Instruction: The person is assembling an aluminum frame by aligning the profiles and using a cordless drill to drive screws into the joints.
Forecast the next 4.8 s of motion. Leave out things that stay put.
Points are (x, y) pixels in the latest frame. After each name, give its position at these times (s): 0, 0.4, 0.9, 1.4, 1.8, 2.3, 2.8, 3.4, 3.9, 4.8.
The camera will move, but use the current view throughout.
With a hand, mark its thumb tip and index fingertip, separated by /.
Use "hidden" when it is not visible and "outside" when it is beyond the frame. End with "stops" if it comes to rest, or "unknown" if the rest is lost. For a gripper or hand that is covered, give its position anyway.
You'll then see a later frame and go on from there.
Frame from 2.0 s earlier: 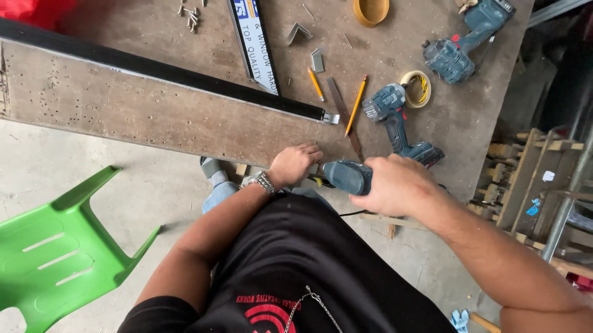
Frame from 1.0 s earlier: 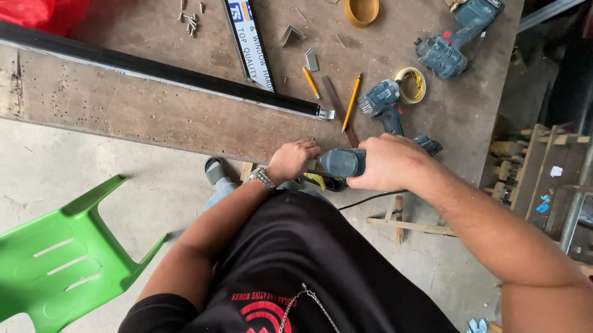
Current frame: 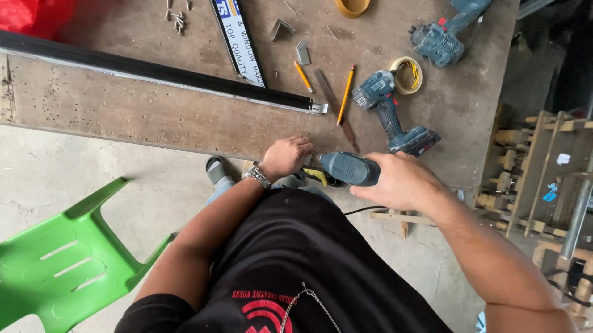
corded blue electric drill: (352, 169) (354, 168) (354, 168) (353, 169) (352, 170) (340, 159) (486, 146) (451, 124) stops
small gray metal bracket: (307, 160) (307, 160) (307, 160) (307, 160) (307, 159) (307, 158) (289, 139) (279, 189) (292, 139) (295, 139)
left hand: (306, 150)/(308, 154) (307, 151)/(308, 154) (306, 150)/(309, 154) (309, 150)/(309, 154) (309, 151)/(309, 154) (309, 149)/(307, 154) (278, 141)/(285, 134) (265, 181)/(267, 178) (287, 126)/(289, 118) (277, 74)/(271, 69)
right hand: (352, 194)/(361, 166) (352, 192)/(361, 165) (351, 192)/(361, 165) (349, 191)/(361, 164) (349, 190)/(360, 168) (346, 172)/(360, 164) (474, 159)/(497, 151) (461, 131)/(480, 118) outside (380, 114)/(397, 101)

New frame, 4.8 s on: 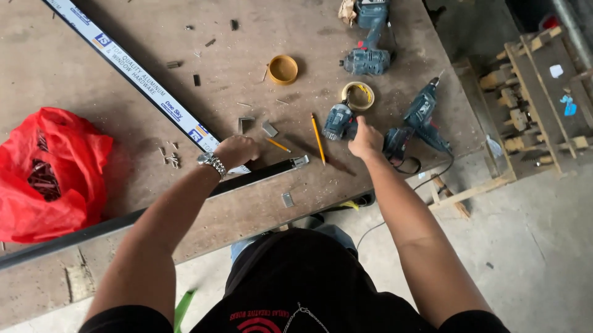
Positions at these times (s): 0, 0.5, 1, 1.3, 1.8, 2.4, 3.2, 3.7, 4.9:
cordless blue impact driver: (357, 130) (380, 194) (382, 208) (387, 215) (379, 226) (356, 254) (331, 235) (322, 204) (321, 194)
small gray metal bracket: (287, 199) (287, 199) (287, 199) (287, 199) (291, 195) (295, 189) (294, 160) (291, 163) (288, 168)
small silver screw: hidden hidden (348, 170) (352, 173) (341, 171) (335, 187) (308, 175) (289, 161) (288, 161)
left hand: (256, 155)/(249, 154) (326, 159)/(328, 159) (350, 170)/(353, 170) (354, 174)/(359, 174) (334, 196)/(334, 183) (286, 188)/(287, 181) (299, 155)/(300, 154) (295, 164)/(295, 165) (289, 166)/(290, 168)
right hand: (351, 139)/(358, 122) (368, 194)/(369, 179) (373, 218)/(373, 209) (376, 223)/(376, 211) (357, 234)/(358, 227) (327, 254)/(329, 251) (306, 220)/(310, 224) (310, 198)/(319, 206) (320, 201)/(319, 192)

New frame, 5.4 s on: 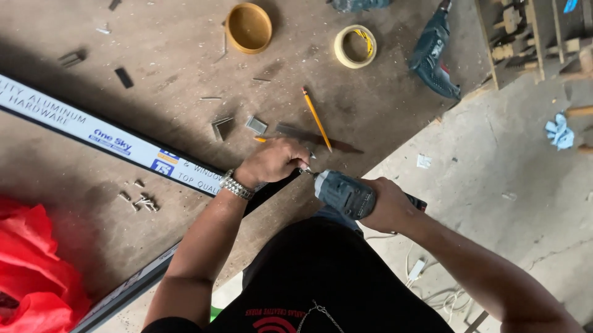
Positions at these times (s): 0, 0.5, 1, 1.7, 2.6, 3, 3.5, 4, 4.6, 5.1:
cordless blue impact driver: (347, 195) (344, 194) (334, 183) (334, 188) (335, 190) (337, 191) (334, 192) stops
right hand: (360, 209)/(357, 204) (354, 209)/(354, 202) (346, 191)/(345, 184) (350, 194)/(344, 190) (352, 194)/(344, 189) (357, 194)/(345, 187) (351, 197)/(338, 186) (356, 193)/(345, 188) (348, 195)/(342, 193) (346, 196)/(338, 191)

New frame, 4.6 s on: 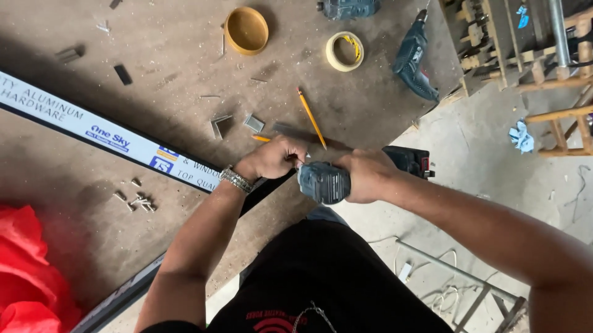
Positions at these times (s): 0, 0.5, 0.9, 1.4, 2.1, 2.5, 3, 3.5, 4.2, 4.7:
cordless blue impact driver: (329, 182) (329, 183) (329, 177) (439, 201) outside outside outside outside (364, 208) (344, 200)
left hand: (303, 166)/(304, 168) (303, 165)/(303, 168) (303, 165)/(303, 167) (298, 165)/(303, 166) (499, 242)/(479, 242) (518, 292)/(499, 283) outside (416, 211)/(427, 212) (314, 172)/(313, 174) (315, 172)/(314, 178)
right hand: (346, 184)/(340, 184) (345, 186)/(337, 182) (343, 181)/(337, 178) (406, 214)/(411, 215) outside/(508, 327) outside outside outside (353, 222)/(356, 213) (341, 217)/(352, 215)

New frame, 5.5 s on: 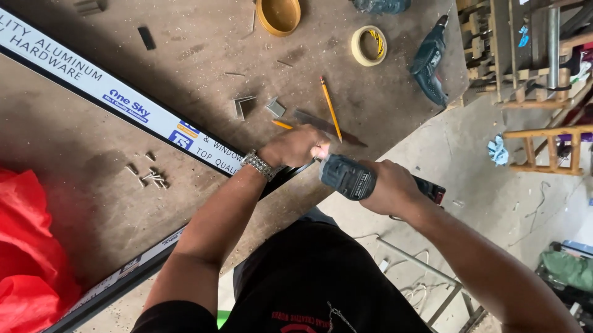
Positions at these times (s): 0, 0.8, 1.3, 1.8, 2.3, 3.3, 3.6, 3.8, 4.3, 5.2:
cordless blue impact driver: (352, 178) (349, 183) (348, 177) (346, 175) (330, 145) (330, 149) (331, 147) (331, 154) (390, 105) (355, 65)
aluminum profile with white printed film: (116, 97) (116, 97) (116, 97) (116, 97) (116, 97) (116, 97) (116, 97) (116, 97) (116, 97) (9, 25)
left hand: (324, 155)/(323, 160) (327, 156)/(324, 162) (323, 153)/(317, 159) (324, 154)/(324, 158) (308, 150)/(309, 154) (313, 153)/(313, 143) (305, 148)/(307, 146) (322, 162)/(331, 153) (300, 181)/(291, 159) (335, 171)/(315, 161)
right hand: (365, 184)/(362, 179) (364, 189)/(355, 176) (363, 179)/(357, 178) (365, 182)/(358, 175) (352, 168)/(350, 151) (361, 172)/(352, 150) (367, 173)/(357, 154) (367, 178)/(357, 164) (403, 141)/(403, 113) (203, 172)/(197, 109)

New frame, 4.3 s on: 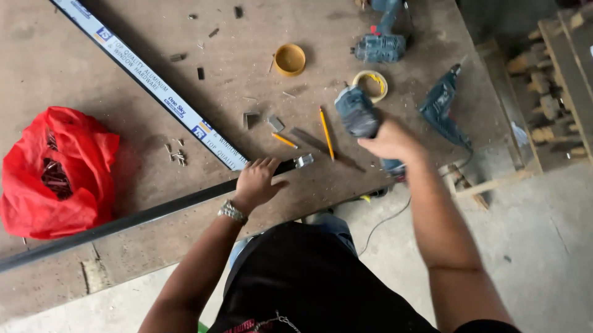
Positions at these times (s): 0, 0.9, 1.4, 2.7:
cordless blue impact driver: (364, 120) (360, 102) stops
aluminum profile with white printed film: (153, 83) (136, 73) (192, 98) (425, 85)
left hand: (285, 185)/(280, 163) (318, 181)/(302, 170) (213, 110)/(222, 106) (367, 158)/(367, 141)
right hand: (355, 139)/(366, 122) (209, 159)/(219, 117) (288, 170)/(286, 125) (332, 172)/(324, 154)

